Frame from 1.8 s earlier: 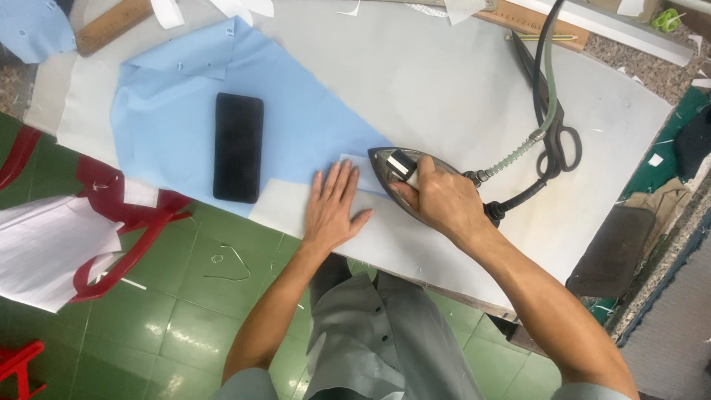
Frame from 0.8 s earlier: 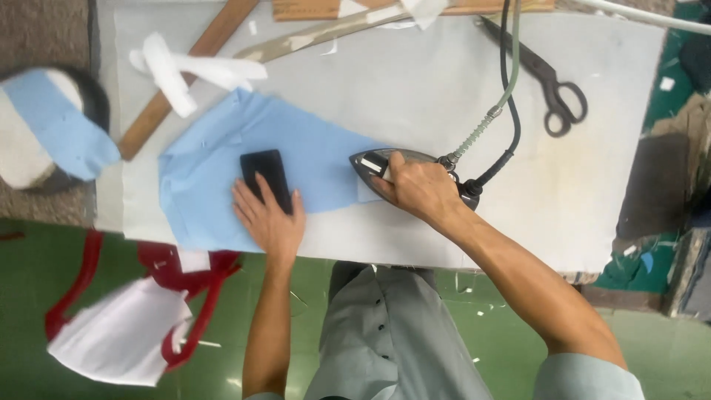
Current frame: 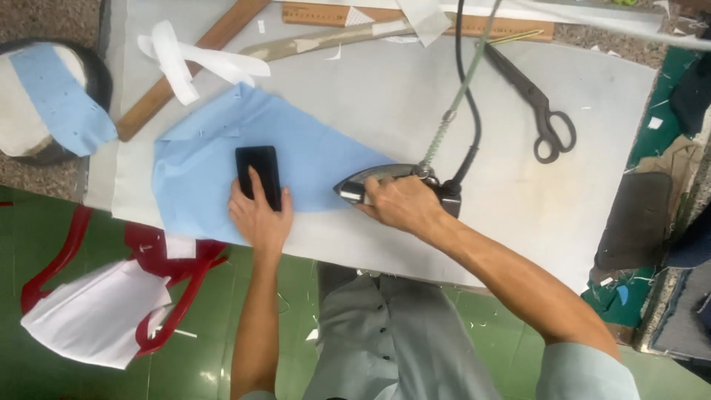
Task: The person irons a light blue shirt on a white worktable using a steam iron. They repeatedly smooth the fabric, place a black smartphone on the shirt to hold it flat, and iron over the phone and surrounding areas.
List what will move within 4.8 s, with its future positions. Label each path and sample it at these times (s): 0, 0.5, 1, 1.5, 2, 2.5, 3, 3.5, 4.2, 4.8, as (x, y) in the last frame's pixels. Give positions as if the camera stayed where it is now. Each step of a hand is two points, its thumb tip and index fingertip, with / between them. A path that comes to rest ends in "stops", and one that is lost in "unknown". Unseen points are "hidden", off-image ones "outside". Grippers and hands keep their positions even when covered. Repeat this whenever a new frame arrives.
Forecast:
steam iron: (394, 191) (429, 200) (534, 244) (543, 224) (492, 171) (474, 172) stops
black smartphone: (259, 179) (264, 178) (420, 182) (514, 77) (507, 76) stops
white fabric strip: (424, 19) (424, 19) (424, 19) (424, 19) (424, 19) (424, 19) (424, 19) outside (329, 205) (332, 229)
left hand: (286, 189)/(253, 168) (284, 192)/(265, 171) (418, 207)/(444, 189) (521, 106)/(536, 80) (295, 149)/(275, 117) (251, 190)/(230, 163) (250, 172)/(233, 142) (288, 165)/(268, 134) (325, 212)/(319, 215) (302, 228)/(305, 227)
right hand: (362, 210)/(379, 195) (395, 194)/(415, 193) (504, 222)/(524, 228) (504, 210)/(524, 214) (470, 193)/(498, 151) (379, 222)/(390, 189) (377, 232)/(391, 201) (412, 45)/(424, 13) (342, 190)/(336, 184) (356, 222)/(358, 219)

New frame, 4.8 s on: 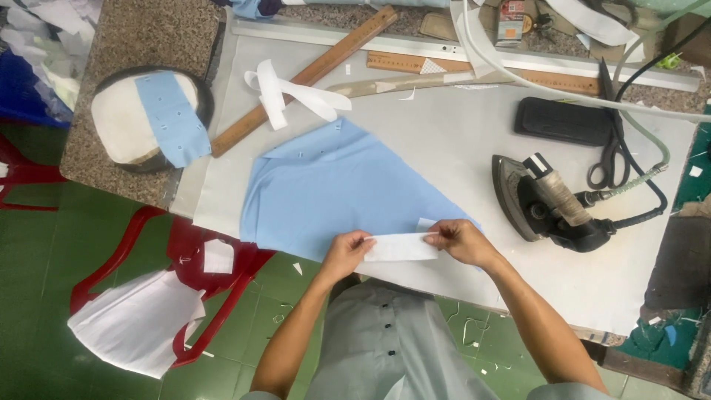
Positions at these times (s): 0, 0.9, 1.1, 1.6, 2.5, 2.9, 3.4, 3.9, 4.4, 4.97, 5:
steam iron: (547, 202) (547, 202) (547, 202) (547, 202) (547, 202) (533, 186) (509, 201) (430, 224) (424, 223) (399, 219) (398, 219)
white fabric strip: (400, 247) (377, 225) (376, 222) stops
left hand: (373, 244)/(374, 244) (348, 227)/(352, 227) (347, 222)/(350, 222) (357, 259)/(355, 241) (409, 257)/(388, 225) (410, 261)/(390, 228) (395, 253)/(373, 223) (397, 250)/(375, 222) (370, 245)/(348, 221) stops
right hand: (426, 241)/(427, 239) (411, 230)/(406, 231) (410, 228)/(405, 228) (535, 191)/(541, 176) (544, 227)/(568, 188) (550, 208)/(558, 176) (513, 197)/(518, 169) (421, 238)/(422, 211) (417, 236)/(425, 214) (395, 233)/(401, 210) (393, 233)/(399, 210)

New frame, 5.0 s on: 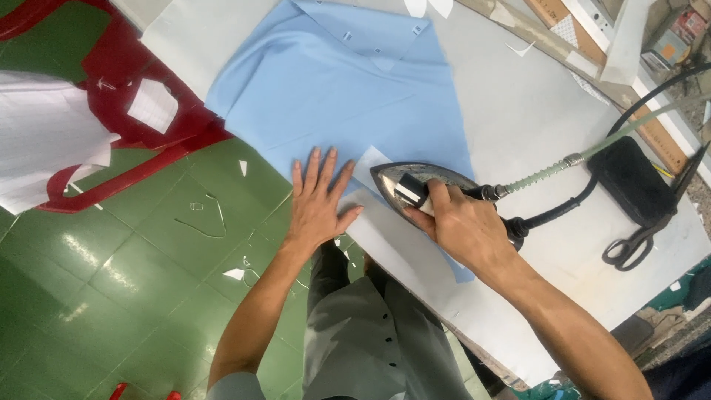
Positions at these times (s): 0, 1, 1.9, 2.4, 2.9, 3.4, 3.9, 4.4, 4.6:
steam iron: (439, 203) (458, 214) (437, 247) (411, 235) (437, 262) (419, 245) (413, 243) (421, 228) (427, 217)
black smartphone: (632, 180) (636, 183) (519, 220) (467, 236) (498, 258) (476, 268) (456, 278) (291, 106) (287, 75)
left hand: (365, 205)/(355, 162) (610, 220)/(633, 185) (509, 255)/(511, 238) (505, 264)/(489, 256) (518, 276)/(500, 269) (507, 267)/(496, 256) (469, 296)/(485, 280) (313, 132)/(296, 94) (311, 104)/(296, 62)
right hand: (414, 213)/(434, 188) (383, 202)/(390, 170) (378, 195)/(405, 180) (367, 183)/(394, 171) (384, 200)/(409, 190) (372, 189)/(401, 177) (367, 185)/(395, 174) (363, 187)/(391, 171) (363, 184)/(388, 172)

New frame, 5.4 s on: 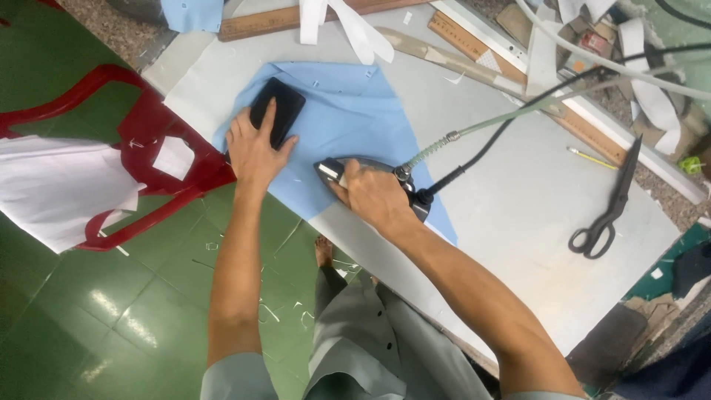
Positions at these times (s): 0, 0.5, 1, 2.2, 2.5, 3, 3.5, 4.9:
steam iron: (369, 187) (396, 205) (420, 220) (350, 167) (352, 167) (350, 170) (353, 163) (347, 170)
left hand: (294, 138)/(274, 101) (295, 137)/(275, 103) (296, 137)/(275, 103) (286, 135)/(271, 100) (284, 138)/(272, 104) (291, 131)/(292, 89) stops
right hand: (334, 188)/(358, 181) (360, 204)/(382, 195) (389, 218)/(411, 212) (335, 141)/(357, 142) (349, 136)/(365, 154) (348, 144)/(361, 162) (360, 125)/(370, 151) (353, 130)/(362, 157)

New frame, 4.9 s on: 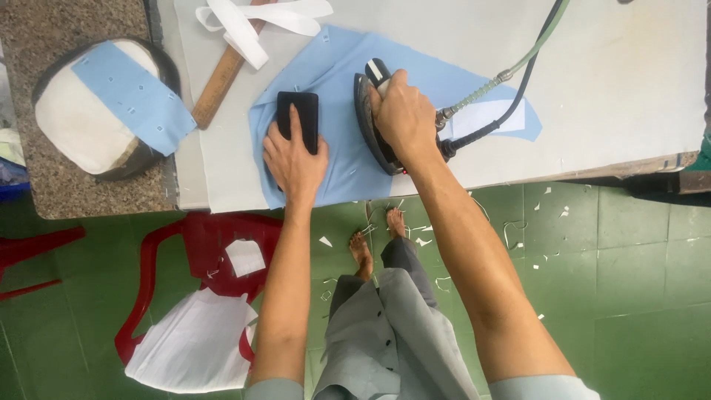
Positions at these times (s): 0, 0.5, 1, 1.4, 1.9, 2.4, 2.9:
steam iron: (391, 119) (397, 118) (490, 100) (495, 96) (460, 101) (402, 117) (407, 118)
black smartphone: (297, 129) (299, 127) (298, 136) (298, 136) (292, 131) (294, 137) (288, 142)
left hand: (319, 137)/(291, 107) (321, 138)/(294, 106) (427, 148)/(399, 122) (424, 150)/(398, 124) (317, 135)/(286, 123) (314, 136)/(281, 130) (314, 139)/(274, 135)
right hand: (368, 82)/(393, 97) (369, 97)/(391, 97) (459, 124)/(473, 102) (475, 117)/(485, 96) (436, 128)/(452, 99) (382, 140)/(374, 117) (381, 141)/(397, 116)

